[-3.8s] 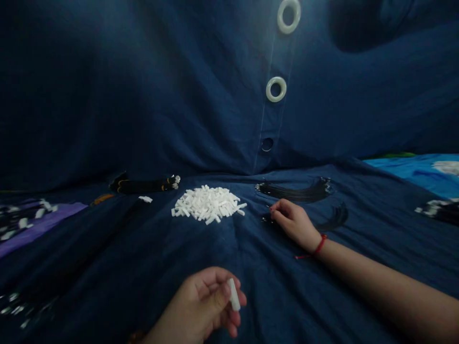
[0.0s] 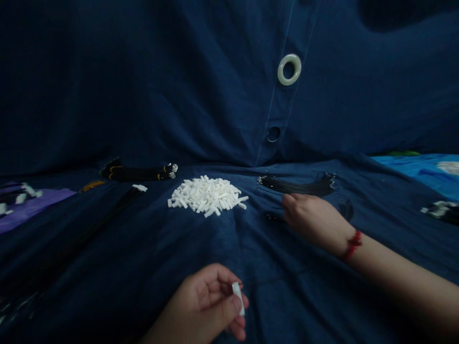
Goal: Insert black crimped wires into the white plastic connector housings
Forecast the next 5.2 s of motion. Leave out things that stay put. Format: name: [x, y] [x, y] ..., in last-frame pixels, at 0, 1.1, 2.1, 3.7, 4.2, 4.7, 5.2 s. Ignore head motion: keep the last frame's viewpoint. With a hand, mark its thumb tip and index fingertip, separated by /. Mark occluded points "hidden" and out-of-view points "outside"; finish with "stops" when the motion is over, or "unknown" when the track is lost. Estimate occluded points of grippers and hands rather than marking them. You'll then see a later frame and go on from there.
white plastic connector housing: [238, 298] [233, 306] [238, 308] [237, 297] [236, 297] [235, 292] [231, 286]
black crimped wire: [319, 215] [299, 266] [300, 260] hidden hidden hidden hidden
black crimped wire: hidden hidden hidden hidden hidden [318, 220] [317, 235]
left hand: [248, 296]/[240, 292] [244, 302]/[236, 296] [253, 308]/[242, 305] [250, 292]/[240, 291] [246, 291]/[239, 291] [247, 290]/[239, 286] [245, 285]/[235, 279]
right hand: [283, 210]/[287, 215] [282, 287]/[285, 312] [276, 300]/[258, 301] [304, 267]/[286, 260] [286, 218]/[294, 220] [286, 218]/[294, 220] [293, 252]/[288, 257]

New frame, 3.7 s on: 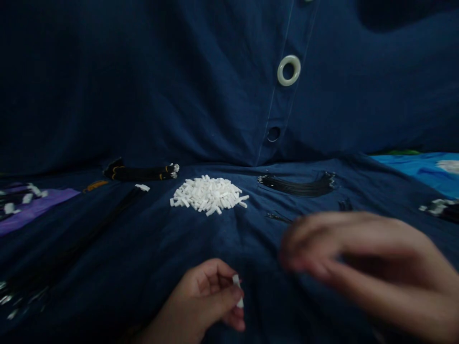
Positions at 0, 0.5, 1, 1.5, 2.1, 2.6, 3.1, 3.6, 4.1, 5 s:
white plastic connector housing: [238, 290] [238, 291] [237, 286] [233, 280] [232, 295] [234, 299] [240, 299] [233, 285] [235, 289] [233, 280]
black crimped wire: hidden hidden [317, 218] [315, 231] [327, 246] [325, 249] [309, 267] hidden hidden hidden
left hand: [250, 286]/[241, 286] [247, 285]/[240, 285] [248, 284]/[240, 281] [247, 279]/[236, 274] [242, 294]/[236, 283] [248, 296]/[241, 288] [254, 298]/[244, 297] [230, 294]/[235, 302] [248, 285]/[238, 285] [243, 272]/[239, 269]
right hand: [302, 260]/[286, 256] [286, 216]/[294, 219] [286, 216]/[294, 219] [291, 247]/[287, 251] [278, 278]/[271, 293] [274, 282]/[265, 291] [264, 294]/[253, 303] [283, 275]/[259, 291] [277, 262]/[273, 257] [285, 207]/[288, 210]

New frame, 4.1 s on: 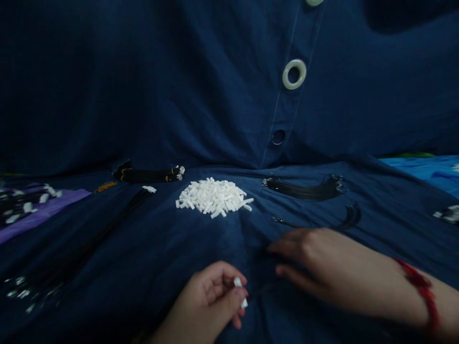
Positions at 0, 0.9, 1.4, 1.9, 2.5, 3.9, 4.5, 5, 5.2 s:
white plastic connector housing: [241, 292] [239, 283] [238, 280] [235, 278] [236, 282] [243, 287] [235, 272] [233, 274] [234, 276]
black crimped wire: hidden [322, 209] [317, 208] [317, 227] [316, 271] hidden hidden hidden hidden
black crimped wire: hidden hidden hidden hidden hidden [322, 223] [321, 213] [309, 266] [307, 268]
left hand: [254, 288]/[244, 288] [249, 275]/[245, 272] [246, 272]/[242, 269] [245, 272]/[241, 265] [247, 274]/[242, 266] [251, 281]/[248, 276] [243, 267]/[240, 262] [243, 267]/[238, 259] [244, 269]/[240, 262]
right hand: [282, 266]/[278, 261] [291, 211]/[294, 213] [290, 206]/[292, 210] unknown

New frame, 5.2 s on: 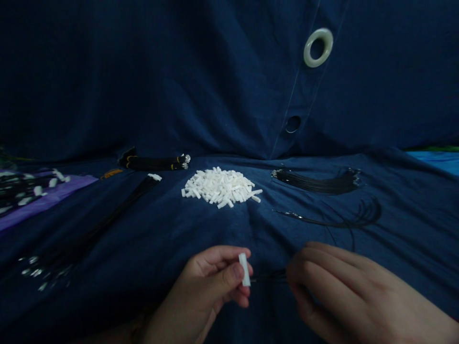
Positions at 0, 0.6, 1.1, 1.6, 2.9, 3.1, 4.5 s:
white plastic connector housing: [245, 269] [246, 274] [250, 279] [247, 272] [251, 277] [248, 270] [246, 270]
black crimped wire: hidden hidden hidden hidden [345, 212] [361, 193] [339, 272]
left hand: [257, 264]/[250, 255] [258, 268]/[251, 261] [262, 276]/[253, 267] [260, 262]/[253, 259] [260, 270]/[254, 267] [261, 263]/[253, 257] [255, 263]/[250, 256]
right hand: [302, 283]/[293, 298] [298, 293]/[286, 295] [290, 295]/[269, 295] [311, 279]/[307, 294] [300, 206]/[307, 208] [321, 189]/[318, 190] [297, 281]/[287, 304]

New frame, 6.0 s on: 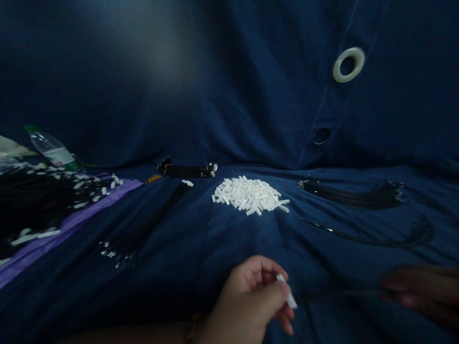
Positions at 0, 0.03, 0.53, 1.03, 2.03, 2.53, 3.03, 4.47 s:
white plastic connector housing: [287, 291] [290, 297] [277, 289] [276, 277] [287, 283] [293, 292] [294, 294] [295, 295]
black crimped wire: hidden hidden hidden [383, 240] [403, 274] [383, 286] stops
left hand: [292, 287]/[285, 280] [294, 294]/[287, 285] [288, 283]/[279, 279] [285, 272]/[280, 271] [301, 275]/[288, 273] [304, 284]/[291, 283] [307, 283]/[293, 285] [308, 285]/[296, 292]

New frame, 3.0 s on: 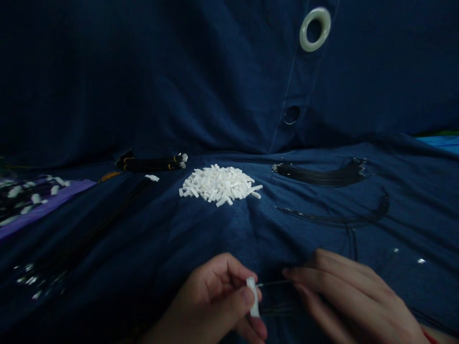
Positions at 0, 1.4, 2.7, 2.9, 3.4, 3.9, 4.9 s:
black crimped wire: hidden hidden hidden hidden [354, 219] [352, 212] [345, 281]
left hand: [265, 283]/[254, 285] [267, 285]/[257, 292] [266, 288]/[251, 286] [263, 290]/[251, 289] [258, 287]/[250, 287] [260, 281]/[251, 280] [271, 295]/[259, 292]
right hand: [317, 286]/[297, 280] [321, 282]/[296, 285] [321, 217]/[319, 221] [312, 213]/[310, 208] [312, 209]/[315, 212] [317, 204]/[318, 203] [324, 305]/[308, 297]

